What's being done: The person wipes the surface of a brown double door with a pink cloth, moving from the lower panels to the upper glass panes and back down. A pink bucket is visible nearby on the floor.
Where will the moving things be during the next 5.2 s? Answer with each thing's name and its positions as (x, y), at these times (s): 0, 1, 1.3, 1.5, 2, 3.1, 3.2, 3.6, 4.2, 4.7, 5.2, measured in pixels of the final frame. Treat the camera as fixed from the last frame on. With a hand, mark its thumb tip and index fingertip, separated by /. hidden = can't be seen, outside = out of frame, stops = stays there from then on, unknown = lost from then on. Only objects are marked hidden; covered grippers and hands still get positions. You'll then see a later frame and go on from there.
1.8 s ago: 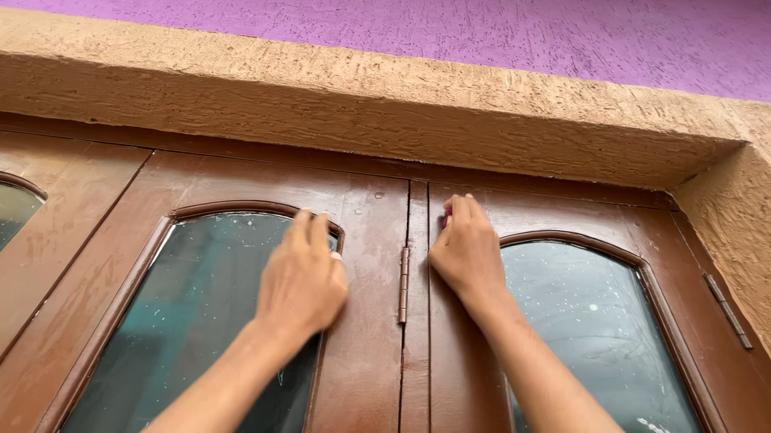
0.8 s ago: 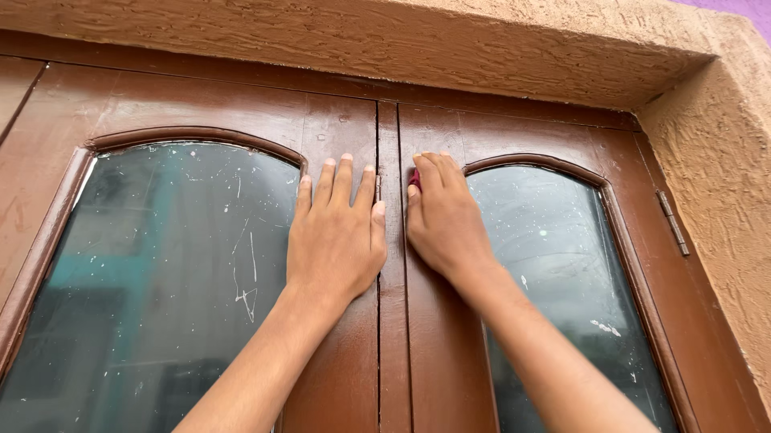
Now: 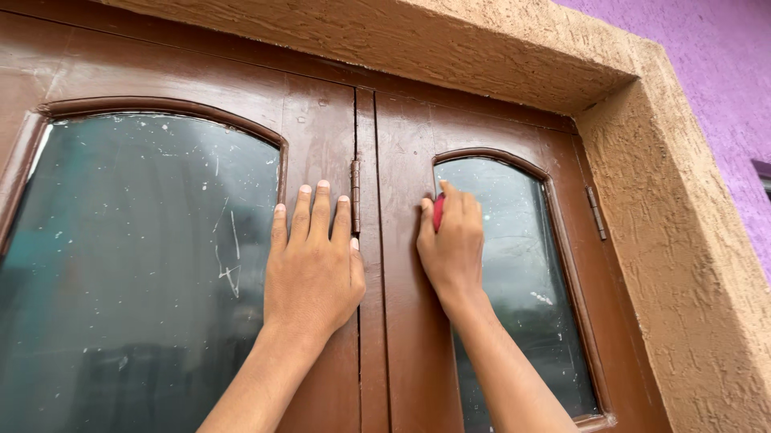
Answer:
pink cloth: (438, 210) (386, 329) (436, 347) (415, 419) outside (646, 396) outside outside outside outside outside
left hand: (351, 242)/(337, 196) (353, 367)/(333, 312) outside/(336, 377) outside/(331, 384) outside/(332, 394) (580, 399)/(544, 359) (578, 391)/(540, 356) (580, 413)/(546, 374) outside outside outside
right hand: (420, 197)/(437, 175) (381, 341)/(385, 314) (422, 363)/(425, 344) (410, 431)/(410, 405) outside (643, 413)/(640, 386) outside/(649, 424) outside outside outside outside

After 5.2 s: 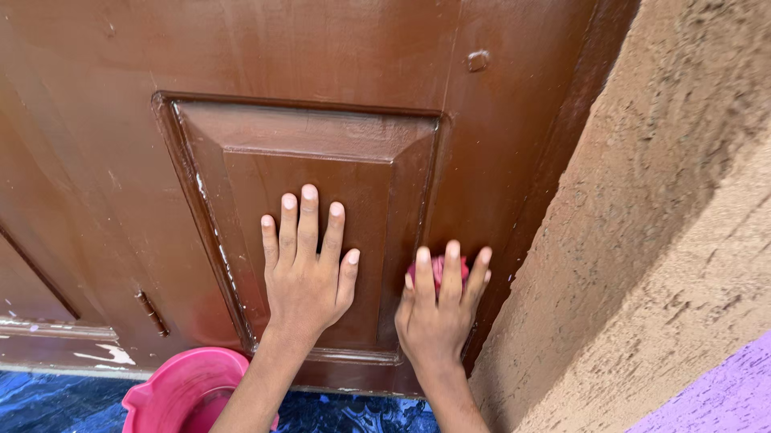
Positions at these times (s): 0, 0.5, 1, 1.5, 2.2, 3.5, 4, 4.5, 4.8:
pink cloth: (437, 271) (424, 323) (406, 373) (309, 380) hidden outside outside outside outside
left hand: (352, 249)/(335, 202) (344, 341)/(333, 301) (292, 355)/(304, 317) (228, 335)/(232, 299) (174, 286)/(164, 253) outside outside outside outside
right hand: (409, 275)/(421, 248) (407, 324)/(431, 307) (393, 367)/(434, 361) (294, 372)/(336, 374) (213, 317)/(216, 301) outside outside outside outside

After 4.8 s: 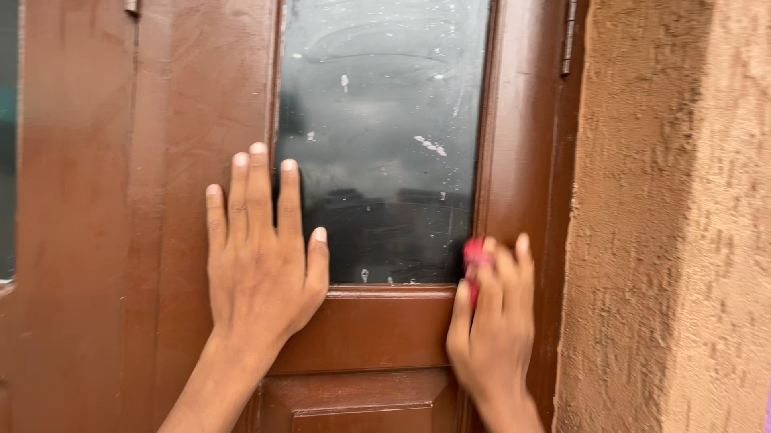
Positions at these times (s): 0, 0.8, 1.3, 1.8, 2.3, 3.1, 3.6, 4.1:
pink cloth: (476, 261) (511, 327) outside outside outside outside outside outside
left hand: (319, 234)/(285, 166) (341, 345)/(314, 291) outside/(327, 383) outside outside outside outside outside
right hand: (466, 290)/(481, 258) (497, 328)/(520, 295) outside/(509, 411) outside outside outside outside outside

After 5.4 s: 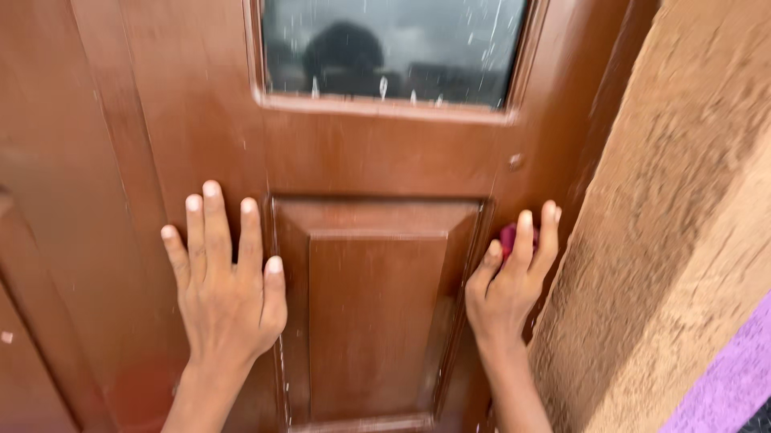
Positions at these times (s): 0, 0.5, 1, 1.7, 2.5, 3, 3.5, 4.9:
pink cloth: (513, 239) outside outside outside hidden hidden outside outside
left hand: (273, 259)/(247, 202) (245, 26)/outside outside outside outside outside outside outside
right hand: (500, 240)/(528, 213) outside outside outside outside outside (87, 25)/outside outside

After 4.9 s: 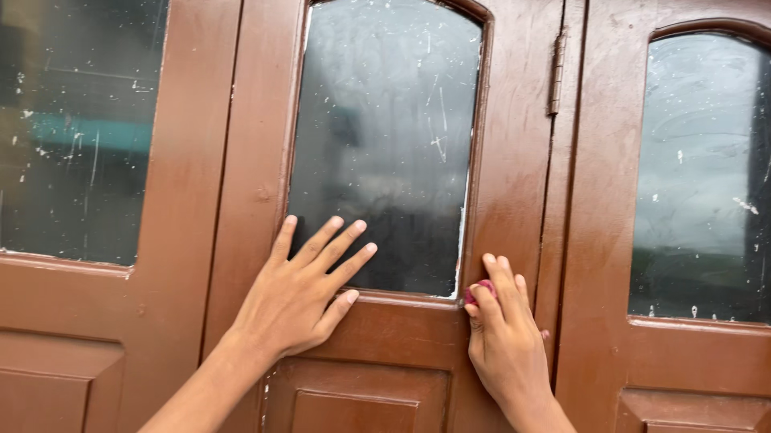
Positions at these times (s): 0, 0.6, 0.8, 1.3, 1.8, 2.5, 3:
pink cloth: (478, 291) (271, 317) (288, 268) (201, 291) (156, 276) (58, 301) outside
left hand: (352, 292)/(364, 241) (190, 297)/(192, 244) (180, 309)/(183, 259) (147, 336)/(138, 286) (108, 334)/(111, 288) outside outside
right hand: (470, 301)/(476, 284) (287, 321)/(283, 286) (287, 283)/(297, 252) (201, 326)/(187, 295) (179, 310)/(146, 282) (75, 299)/(52, 261) outside

